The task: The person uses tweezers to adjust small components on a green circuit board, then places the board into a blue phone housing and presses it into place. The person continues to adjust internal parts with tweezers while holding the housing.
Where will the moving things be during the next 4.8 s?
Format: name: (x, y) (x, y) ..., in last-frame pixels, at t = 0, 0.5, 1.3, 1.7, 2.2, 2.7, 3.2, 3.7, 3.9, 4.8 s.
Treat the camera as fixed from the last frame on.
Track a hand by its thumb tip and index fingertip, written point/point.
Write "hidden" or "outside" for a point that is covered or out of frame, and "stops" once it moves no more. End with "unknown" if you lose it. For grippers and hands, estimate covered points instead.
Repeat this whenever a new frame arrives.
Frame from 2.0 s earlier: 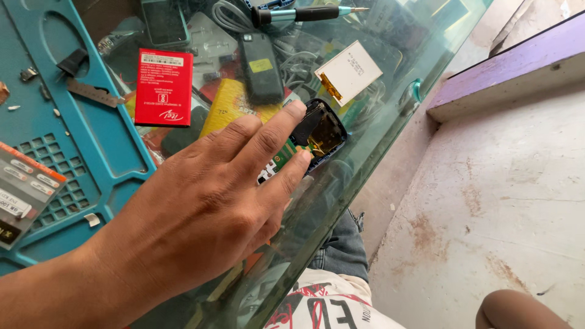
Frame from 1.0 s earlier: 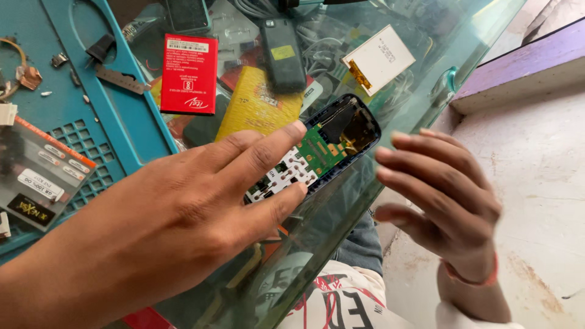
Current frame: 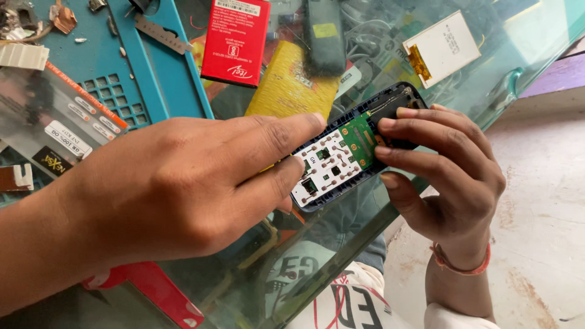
blue phone housing with green circuit board: (355, 146) (355, 143) (354, 156) (354, 176) (363, 159) (371, 154) (372, 160) (369, 158) (368, 159) (360, 162)
metal tweezers: hidden hidden hidden (230, 185) (234, 184) (172, 183) (193, 182) (201, 187) (210, 197) (212, 193)
left hand: (272, 186)/(281, 157) (275, 186)/(286, 150) (226, 197)/(227, 159) (211, 239)/(242, 204) (207, 194)/(262, 164) (296, 145)/(287, 124) (303, 137)/(289, 129) (297, 140)/(284, 131) (296, 145)/(284, 131) (292, 147)/(283, 128)
right hand: (377, 166)/(386, 148) (368, 236)/(356, 170) (361, 215)/(380, 157) (352, 210)/(362, 136) (358, 198)/(364, 144) (361, 198)/(347, 154) (369, 201)/(346, 164) (367, 202)/(345, 165) (367, 207)/(345, 163) (360, 205)/(340, 129)

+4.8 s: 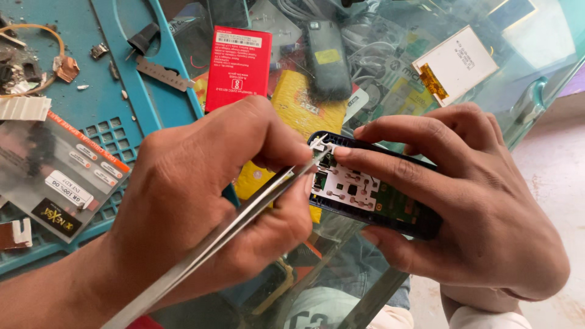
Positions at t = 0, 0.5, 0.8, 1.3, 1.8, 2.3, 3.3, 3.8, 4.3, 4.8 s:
metal tweezers: (215, 242) (214, 245) (227, 247) (214, 253) (187, 264) (177, 264) (173, 268) (215, 268) (222, 270) (216, 263)
left hand: (300, 179)/(288, 160) (296, 183)/(277, 174) (294, 189)/(278, 178) (289, 183)/(276, 171) (272, 209)/(245, 203) (273, 198)/(247, 193) (274, 215)/(250, 206) (280, 216)/(259, 211) (296, 222)/(282, 217) (295, 216)/(284, 207)
right hand: (380, 233)/(349, 154) (380, 234)/(347, 155) (379, 233)/(344, 156) (370, 230)/(342, 180) (373, 232)/(343, 183) (374, 234)/(346, 184) (374, 233)/(346, 184) (372, 231)/(356, 190) (372, 236)/(363, 207) (370, 234)/(374, 208)

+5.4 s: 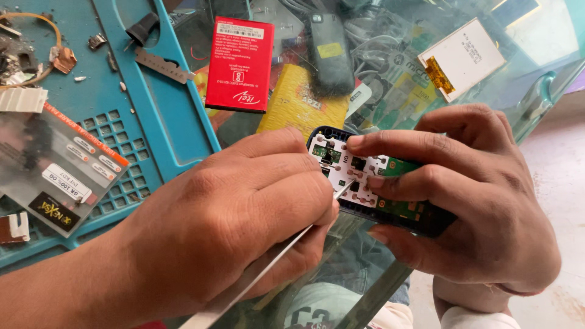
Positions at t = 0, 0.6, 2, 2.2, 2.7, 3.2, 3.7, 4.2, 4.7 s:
blue phone housing with green circuit board: (378, 180) (380, 182) (374, 180) (374, 181) (374, 181) (376, 177) (377, 177) (380, 179) (391, 177)
metal tweezers: (261, 267) (348, 215) (339, 211) (339, 212) (340, 211) (329, 212) (328, 208) (330, 210) (324, 218)
left hand: (324, 230)/(310, 222) (312, 291)/(308, 259) (312, 298)/(287, 276) (314, 297)/(287, 275) (310, 299)/(288, 276) (295, 287)/(288, 261) (293, 299)/(275, 270) (300, 297)/(279, 274) (296, 282)/(282, 268)
right hand: (375, 227)/(384, 187) (380, 227)/(388, 190) (373, 224)/(360, 191) (373, 226)/(369, 192) (375, 228)/(366, 194) (375, 228)/(373, 195) (379, 228)/(376, 194) (380, 232)/(380, 193) (402, 230)/(404, 187)

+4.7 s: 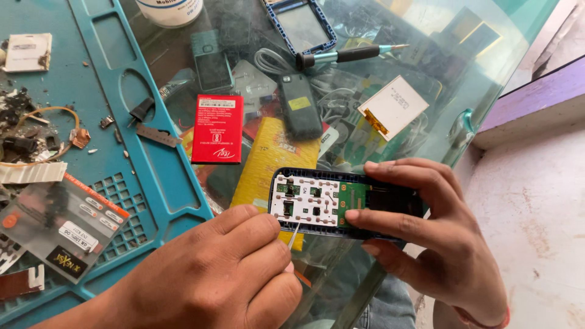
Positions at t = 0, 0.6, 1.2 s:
metal tweezers: (292, 243) (277, 275) (294, 249)
left hand: (273, 298)/(259, 286) (278, 298)/(268, 276) (283, 289)/(303, 249)

